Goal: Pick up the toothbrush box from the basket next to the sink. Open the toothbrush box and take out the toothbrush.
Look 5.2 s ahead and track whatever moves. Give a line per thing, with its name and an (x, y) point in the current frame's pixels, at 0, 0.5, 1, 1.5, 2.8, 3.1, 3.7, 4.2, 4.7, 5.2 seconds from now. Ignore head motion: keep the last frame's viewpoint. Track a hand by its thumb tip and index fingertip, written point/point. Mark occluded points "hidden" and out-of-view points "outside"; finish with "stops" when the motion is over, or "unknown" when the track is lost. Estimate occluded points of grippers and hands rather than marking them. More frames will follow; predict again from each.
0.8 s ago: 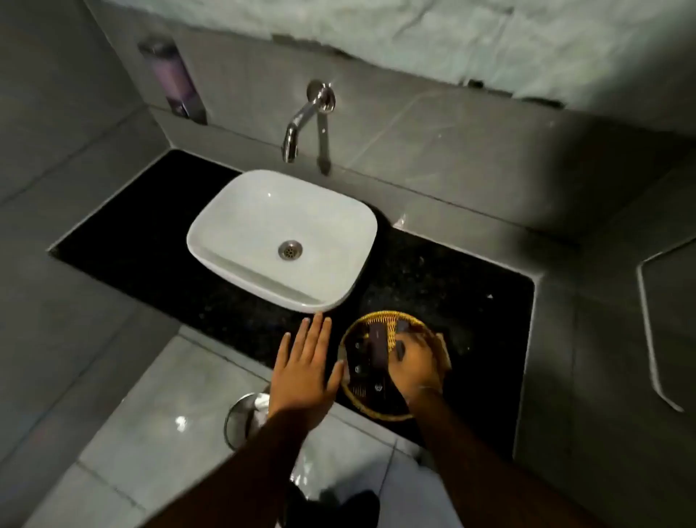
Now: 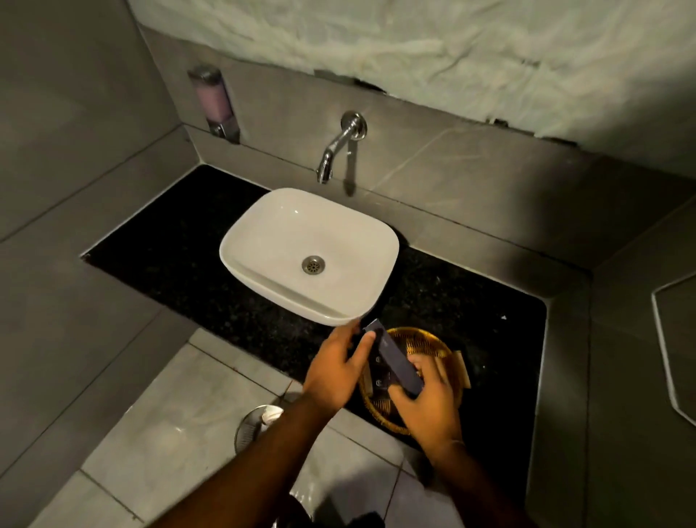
long dark toothbrush box: (394, 357) (371, 397) (396, 384) (400, 386) (387, 361) (393, 389) (361, 350) (362, 339) (339, 308) (269, 329)
white toothbrush: hidden hidden hidden hidden hidden hidden hidden hidden (403, 338) (380, 337)
left hand: (370, 333)/(371, 322) (345, 356)/(346, 338) (392, 396)/(380, 376) (419, 406)/(387, 379) (358, 346)/(345, 328) (347, 349)/(351, 318) (330, 402)/(321, 359) (346, 358)/(340, 324) (300, 296)/(304, 290) (232, 323)/(227, 311)
right hand: (392, 387)/(403, 366) (336, 383)/(348, 387) (400, 413)/(404, 385) (409, 364)/(398, 368) (402, 336)/(374, 350) (356, 358)/(345, 333) (399, 315)/(395, 303) (398, 338)/(387, 345) (428, 355)/(418, 349) (432, 353)/(427, 346)

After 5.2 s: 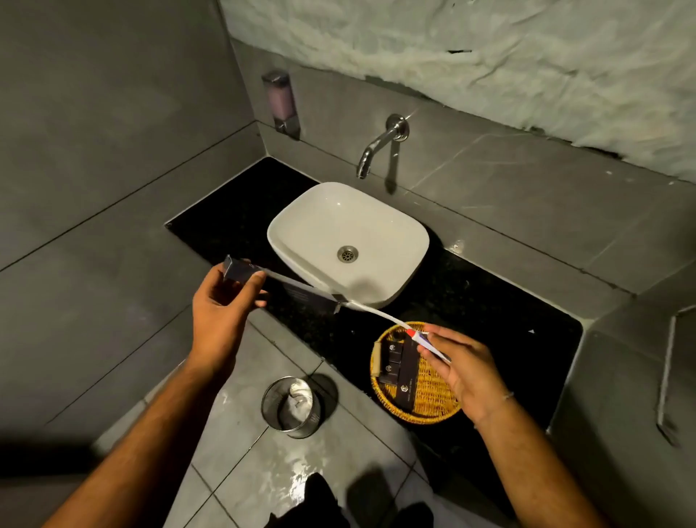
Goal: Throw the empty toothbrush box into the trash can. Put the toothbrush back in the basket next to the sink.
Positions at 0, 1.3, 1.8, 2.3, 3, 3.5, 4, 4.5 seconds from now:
long dark toothbrush box: (285, 287) (249, 392) hidden hidden hidden hidden hidden hidden
white toothbrush: (383, 315) (279, 364) (314, 355) (403, 349) (424, 376) (430, 376) stops
small toothpaste tube with red cap: (427, 345) (303, 378) (341, 362) (429, 364) (450, 384) (443, 379) (441, 374) (441, 371)
left hand: (256, 276)/(255, 268) (254, 384)/(252, 390) (312, 336)/(318, 330) (399, 358)/(407, 352) (417, 367)/(416, 373) (428, 367)/(426, 374) (425, 363)/(424, 371) (425, 350)/(419, 358)
right hand: (429, 338)/(424, 330) (310, 374)/(303, 369) (348, 356)/(337, 346) (433, 356)/(430, 336) (448, 388)/(453, 378) (447, 387)/(447, 383) (446, 380)/(441, 381) (452, 368)/(444, 376)

